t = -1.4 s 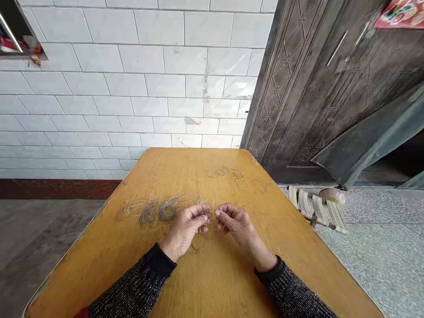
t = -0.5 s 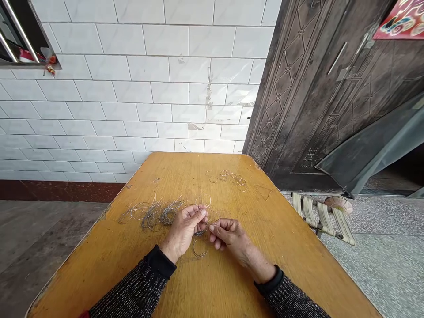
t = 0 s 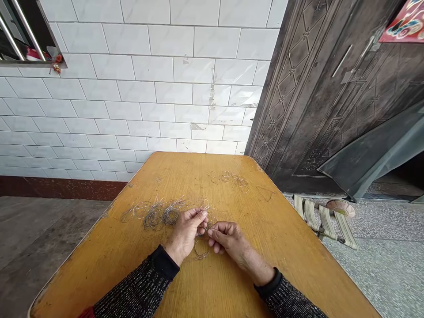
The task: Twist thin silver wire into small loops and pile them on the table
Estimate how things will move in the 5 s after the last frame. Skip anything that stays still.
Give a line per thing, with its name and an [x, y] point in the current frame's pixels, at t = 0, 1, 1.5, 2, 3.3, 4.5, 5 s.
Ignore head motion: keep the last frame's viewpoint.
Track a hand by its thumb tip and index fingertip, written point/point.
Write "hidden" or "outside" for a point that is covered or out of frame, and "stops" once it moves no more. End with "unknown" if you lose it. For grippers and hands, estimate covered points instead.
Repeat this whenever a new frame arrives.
thin silver wire loop: [208, 225] [215, 217] [217, 187] hidden hidden hidden hidden
thin silver wire strand: [202, 249] [202, 249] hidden hidden [202, 249] [213, 210] [212, 209]
left hand: [209, 212]/[207, 218] [199, 206]/[203, 208] [226, 244]/[234, 248] [221, 244]/[231, 247] [189, 201]/[193, 199] [207, 209]/[206, 208] [202, 208]/[204, 208]
right hand: [206, 229]/[209, 239] [218, 215]/[219, 227] [220, 186]/[220, 191] unknown

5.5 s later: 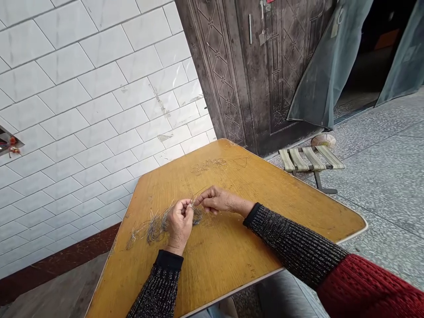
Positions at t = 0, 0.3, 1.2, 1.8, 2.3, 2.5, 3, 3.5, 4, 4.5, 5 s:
left hand: [190, 207]/[192, 205] [192, 209]/[194, 206] [191, 209]/[193, 206] [193, 209]/[197, 207] [182, 205]/[184, 203] [180, 204]/[181, 203] [192, 204]/[192, 203] [194, 205]/[195, 201] [190, 204]/[195, 202] [189, 206]/[193, 208] [190, 207]/[194, 212]
right hand: [204, 206]/[195, 208] [203, 206]/[198, 210] [203, 207]/[201, 209] [203, 207]/[201, 211] [202, 199]/[202, 200] [204, 205]/[204, 203] [199, 199]/[202, 200] [197, 203]/[200, 205] [192, 201]/[199, 204] [195, 211]/[194, 205] [199, 206]/[196, 206]

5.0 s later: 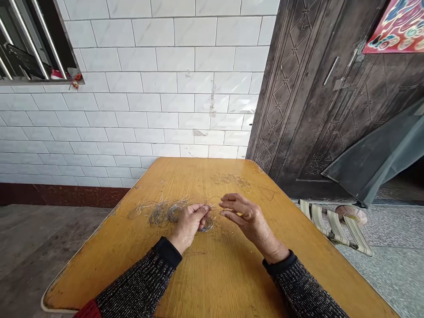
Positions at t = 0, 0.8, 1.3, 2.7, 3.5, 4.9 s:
thin silver wire strand: [213, 204] [216, 209] [214, 207] [219, 209] [220, 211] [223, 214]
left hand: [210, 206]/[211, 213] [217, 214]/[215, 225] [210, 206]/[212, 212] [216, 216]/[212, 228] [219, 219]/[216, 231] [222, 219]/[222, 224]
right hand: [223, 211]/[219, 209] [222, 207]/[222, 203] [224, 206]/[222, 209] [224, 207]/[224, 206] [225, 207]/[223, 206] [239, 195]/[235, 189]

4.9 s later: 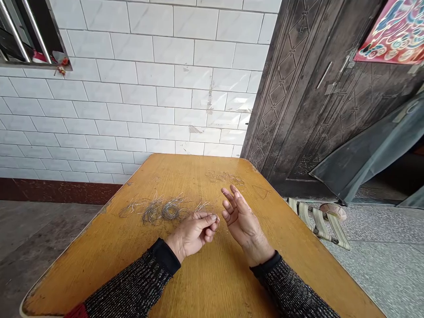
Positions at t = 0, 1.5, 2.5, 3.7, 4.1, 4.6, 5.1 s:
thin silver wire strand: [219, 212] [213, 209] [212, 202] [213, 205] [208, 202] [212, 208] [211, 207]
left hand: [219, 217]/[218, 222] [210, 210]/[209, 213] [207, 202]/[206, 202] [213, 209]/[212, 206] [206, 204]/[204, 204] [210, 212]/[208, 211] [208, 210]/[209, 207]
right hand: [236, 194]/[232, 188] [222, 213]/[215, 200] [219, 209]/[214, 198] [225, 214]/[216, 207] [219, 209]/[214, 205] [224, 216]/[217, 216] [221, 216]/[215, 216]

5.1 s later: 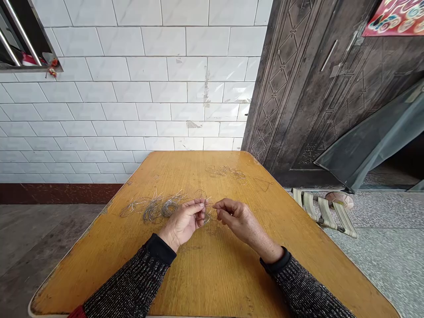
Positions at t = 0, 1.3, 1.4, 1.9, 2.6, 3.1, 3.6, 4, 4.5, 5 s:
right hand: [220, 212]/[214, 213] [214, 211]/[211, 215] [215, 211]/[211, 216] [222, 210]/[215, 209] [216, 215]/[215, 214] [217, 213]/[214, 212] [218, 206]/[216, 206] [218, 211]/[211, 212] [217, 210]/[211, 212] [217, 203]/[215, 207]

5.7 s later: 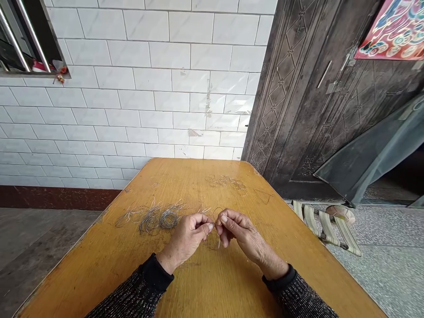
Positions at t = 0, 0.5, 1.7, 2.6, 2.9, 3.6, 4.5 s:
left hand: [215, 225]/[214, 233] [211, 229]/[215, 235] [212, 223]/[211, 230] [214, 226]/[210, 228] [212, 224]/[209, 229] [211, 220]/[214, 219] [214, 222]/[215, 224]
right hand: [222, 217]/[220, 230] [219, 219]/[220, 227] [215, 227]/[213, 221] [217, 226]/[215, 234] [214, 227]/[214, 234] [224, 211]/[224, 218] [219, 217]/[219, 228]

